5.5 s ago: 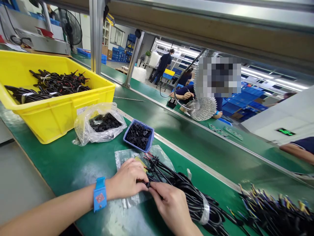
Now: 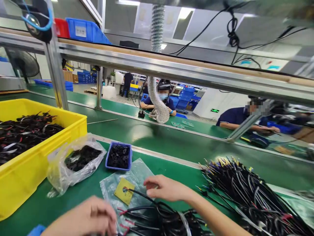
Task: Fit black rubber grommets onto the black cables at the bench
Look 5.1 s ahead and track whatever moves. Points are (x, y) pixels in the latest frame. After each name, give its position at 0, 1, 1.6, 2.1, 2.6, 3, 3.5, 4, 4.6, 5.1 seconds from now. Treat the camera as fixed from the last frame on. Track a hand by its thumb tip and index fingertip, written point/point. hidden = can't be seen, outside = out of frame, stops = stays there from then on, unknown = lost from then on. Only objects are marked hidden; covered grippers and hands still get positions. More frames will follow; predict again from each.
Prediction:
tied bundle of black cables: (169, 222) (162, 234) hidden hidden (171, 229) (166, 218) (166, 221) (167, 223) (170, 226) (169, 228)
black rubber grommet: hidden hidden hidden hidden (126, 179) (126, 178) (126, 180) (128, 181) (138, 187) (136, 185)
left hand: (113, 201)/(115, 207) (127, 161)/(127, 162) unknown
right hand: (151, 200)/(144, 189) (138, 190)/(135, 188) unknown

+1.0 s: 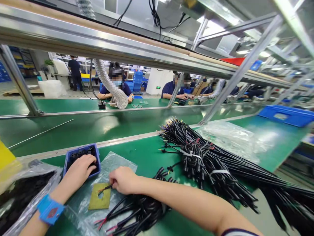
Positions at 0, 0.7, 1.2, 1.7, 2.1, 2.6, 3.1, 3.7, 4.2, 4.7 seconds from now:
tied bundle of black cables: (145, 206) hidden hidden (150, 199) (144, 192) (145, 196) (146, 197) (148, 198) stops
black rubber grommet: hidden hidden hidden (97, 186) (96, 187) (96, 189) (99, 187) (111, 187) stops

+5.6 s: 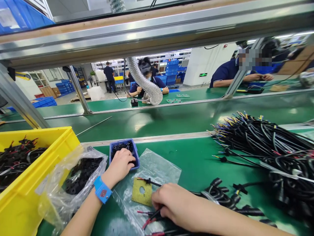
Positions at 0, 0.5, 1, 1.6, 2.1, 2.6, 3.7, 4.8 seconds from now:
tied bundle of black cables: (209, 206) (197, 214) (198, 214) (203, 212) (204, 212) (203, 218) (206, 218) (200, 214)
black rubber grommet: hidden hidden (130, 157) (131, 178) (135, 178) (136, 179) (144, 187) (152, 188)
left hand: (134, 163)/(137, 163) (132, 162)/(133, 164) (129, 159)/(132, 161) (133, 179)/(128, 181) (138, 181)/(132, 182) (139, 183)/(136, 175) (144, 191)/(146, 189) (154, 195)/(151, 188)
right hand: (165, 215)/(158, 218) (158, 182)/(154, 184) (160, 188)/(153, 186) (155, 184)/(155, 189) (154, 182)/(154, 188) (156, 185)/(155, 192) (156, 187)/(158, 196) (157, 190)/(160, 198)

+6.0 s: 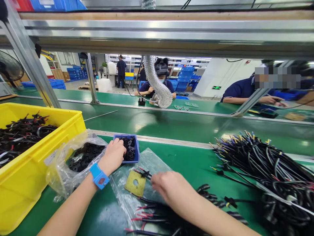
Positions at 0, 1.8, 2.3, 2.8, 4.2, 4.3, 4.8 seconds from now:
tied bundle of black cables: (189, 218) hidden (172, 201) (185, 208) (188, 211) stops
black rubber grommet: hidden (132, 188) (134, 185) (136, 174) (136, 178) (136, 178) (143, 187)
left hand: (122, 156)/(123, 157) (131, 190)/(138, 189) (131, 187)/(139, 184) (138, 177)/(137, 170) (136, 182)/(140, 177) (137, 183)/(139, 177) (144, 192)/(145, 186)

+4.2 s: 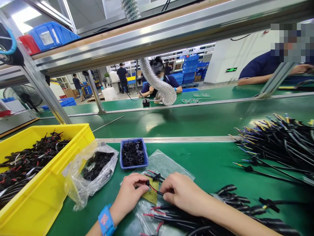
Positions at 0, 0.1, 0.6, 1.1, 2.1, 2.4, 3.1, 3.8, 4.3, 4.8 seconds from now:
tied bundle of black cables: (209, 218) (209, 218) (210, 218) (205, 218) (215, 222) (217, 224) (211, 218) (211, 222) (211, 210) (215, 213)
black rubber grommet: (148, 183) (148, 183) (155, 192) (162, 202) (162, 196) (162, 198) hidden hidden hidden hidden
left hand: (148, 188)/(151, 182) (148, 188)/(150, 182) (157, 197)/(157, 191) (165, 201)/(164, 202) (165, 208)/(163, 193) (166, 206)/(164, 194) (135, 157)/(136, 158) (133, 166)/(138, 169) (125, 179)/(133, 181) (125, 180)/(132, 180)
right hand: (170, 197)/(168, 204) (170, 197)/(168, 204) (168, 196)/(164, 201) (168, 202)/(170, 206) (169, 200)/(170, 209) (169, 200)/(174, 213) (169, 179)/(169, 180) (168, 198)/(170, 207) (168, 200)/(164, 199) (169, 191)/(163, 193)

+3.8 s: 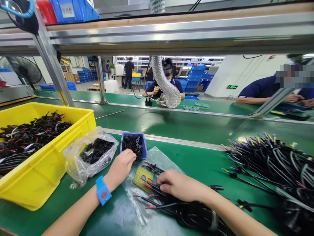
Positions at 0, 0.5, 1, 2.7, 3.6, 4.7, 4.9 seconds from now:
tied bundle of black cables: (199, 211) (198, 202) (202, 204) hidden (208, 202) (206, 202) (205, 203)
black rubber grommet: hidden hidden hidden (139, 170) (144, 174) (156, 178) (159, 177)
left hand: (134, 157)/(137, 160) (124, 167)/(130, 170) (123, 168)/(129, 169) (141, 175)/(142, 170) (148, 179)/(144, 174) (156, 183)/(155, 178) (156, 181)/(156, 178)
right hand: (163, 188)/(163, 196) (161, 190)/(157, 189) (163, 183)/(157, 184) unknown

